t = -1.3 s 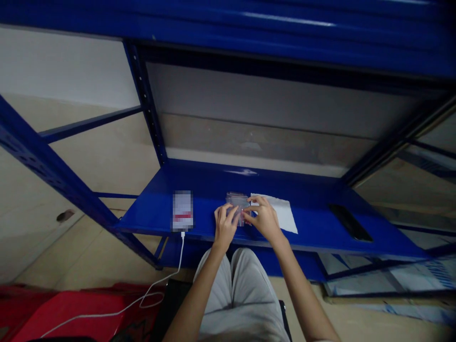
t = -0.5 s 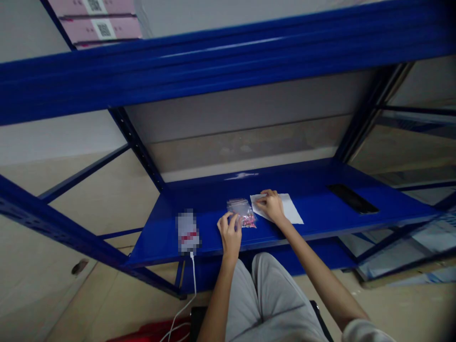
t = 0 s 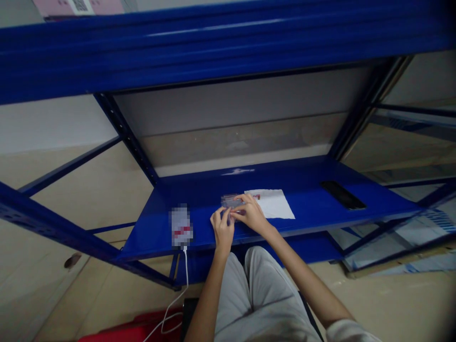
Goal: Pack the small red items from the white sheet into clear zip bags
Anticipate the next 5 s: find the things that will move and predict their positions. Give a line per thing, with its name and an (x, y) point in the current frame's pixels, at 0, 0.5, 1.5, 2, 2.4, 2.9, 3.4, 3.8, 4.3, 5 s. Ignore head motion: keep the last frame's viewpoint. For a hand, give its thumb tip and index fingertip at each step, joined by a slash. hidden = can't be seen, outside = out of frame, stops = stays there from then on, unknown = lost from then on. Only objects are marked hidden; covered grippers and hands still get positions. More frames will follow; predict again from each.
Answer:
clear zip bag with red items: (231, 208) (231, 211) (225, 225) (232, 212) (232, 213) (230, 213) (232, 213) (235, 212) (235, 212) (234, 208)
left hand: (231, 216)/(231, 209) (223, 213)/(223, 208) (221, 211)/(225, 207) (231, 221)/(231, 215) (230, 220)/(230, 215) (229, 221)/(229, 214) (226, 218)/(226, 212) (233, 211)/(233, 207) stops
right hand: (232, 214)/(230, 213) (259, 197)/(257, 195) (264, 197)/(262, 197) (262, 199)/(260, 196) (256, 195)/(256, 195) (233, 221)/(232, 218) (246, 204)/(243, 202) (259, 196)/(257, 196) (258, 195)/(257, 196) (237, 214)/(237, 213)

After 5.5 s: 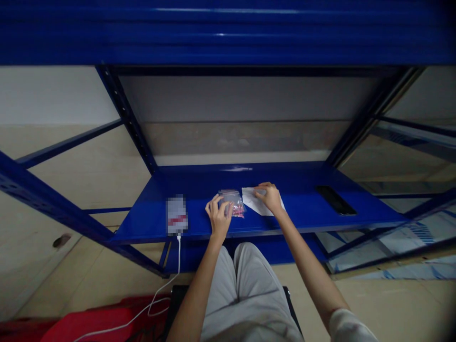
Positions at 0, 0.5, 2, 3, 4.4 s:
right hand: (255, 191)/(254, 188) (254, 192)/(254, 192) (258, 191)/(259, 191) (248, 197)/(248, 195) (230, 209)/(227, 210)

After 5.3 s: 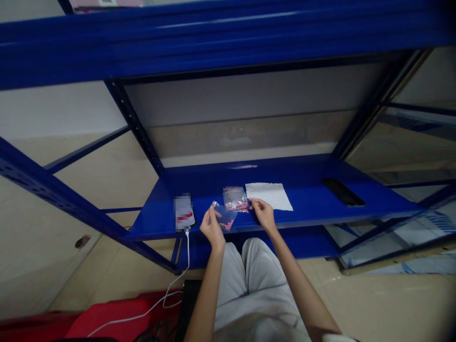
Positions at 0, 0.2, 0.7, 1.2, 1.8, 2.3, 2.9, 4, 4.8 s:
clear zip bag with red items: (225, 218) (226, 219) (242, 232) (243, 226) (238, 224) (238, 224) (238, 226) (235, 237) (228, 279)
left hand: (212, 208)/(215, 205) (214, 208)/(219, 211) (241, 218)/(242, 221) (236, 216)/(241, 217) (227, 215)/(230, 214) (228, 220)/(232, 220) (231, 223)/(231, 221) (226, 232)/(231, 230) (215, 271)/(225, 274)
right hand: (253, 201)/(249, 200) (253, 200)/(249, 201) (248, 219)/(244, 217) (250, 214)/(248, 215) (247, 204)/(250, 216) (248, 209)/(244, 215) (241, 219)/(239, 219) (235, 226)/(235, 229) (237, 266)/(241, 275)

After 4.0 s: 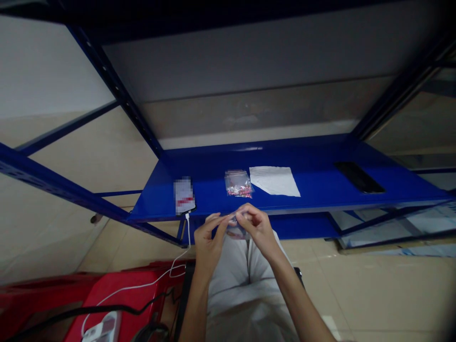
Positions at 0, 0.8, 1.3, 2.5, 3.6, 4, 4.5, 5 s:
clear zip bag with red items: (236, 226) (227, 272) (239, 310) (241, 182) (235, 184) (222, 182) (221, 182) (223, 187)
stack of filled zip bags: (238, 183) (238, 183) (238, 183) (238, 183) (235, 184) (222, 182) (221, 183) (223, 188)
left hand: (226, 221)/(231, 218) (212, 262)/(223, 264) (233, 286)/(235, 284) (234, 180)/(229, 173) (228, 185)/(230, 177) (221, 187)/(220, 180) (219, 188)/(215, 180) (217, 190)/(213, 183)
right hand: (236, 215)/(236, 217) (236, 260)/(241, 267) (256, 302)/(256, 306) (245, 177)/(251, 167) (238, 190)/(242, 180) (229, 190)/(230, 180) (229, 189)/(230, 177) (253, 194)/(246, 188)

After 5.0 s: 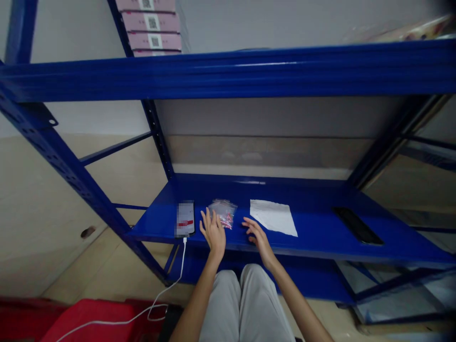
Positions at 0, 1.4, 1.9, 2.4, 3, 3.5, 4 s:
clear zip bag: hidden (254, 294) (257, 279) (250, 281) (248, 285) (245, 284) (241, 287)
left hand: (218, 218)/(215, 210) (224, 286)/(226, 273) unknown
right hand: (251, 225)/(245, 219) (262, 297)/(252, 292) (267, 303)/(266, 299) (251, 307)/(255, 301) (251, 304)/(252, 301) (245, 307)/(245, 308) (246, 300)/(241, 289)

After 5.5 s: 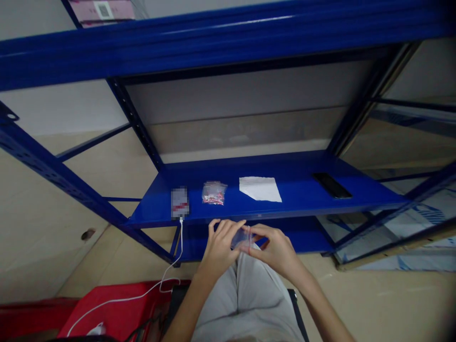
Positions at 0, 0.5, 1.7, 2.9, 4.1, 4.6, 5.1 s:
clear zip bag: (243, 240) (250, 214) (234, 195) (247, 191) (264, 183) stops
left hand: (245, 243)/(247, 223) (255, 205)/(253, 206) (236, 200)/(234, 191) (242, 183)/(247, 189) (259, 190)/(257, 178) (258, 190)/(256, 178) (260, 191)/(259, 182)
right hand: (245, 248)/(242, 231) (262, 205)/(250, 204) (239, 190)/(238, 182) (258, 185)/(246, 186) (274, 182)/(273, 181) stops

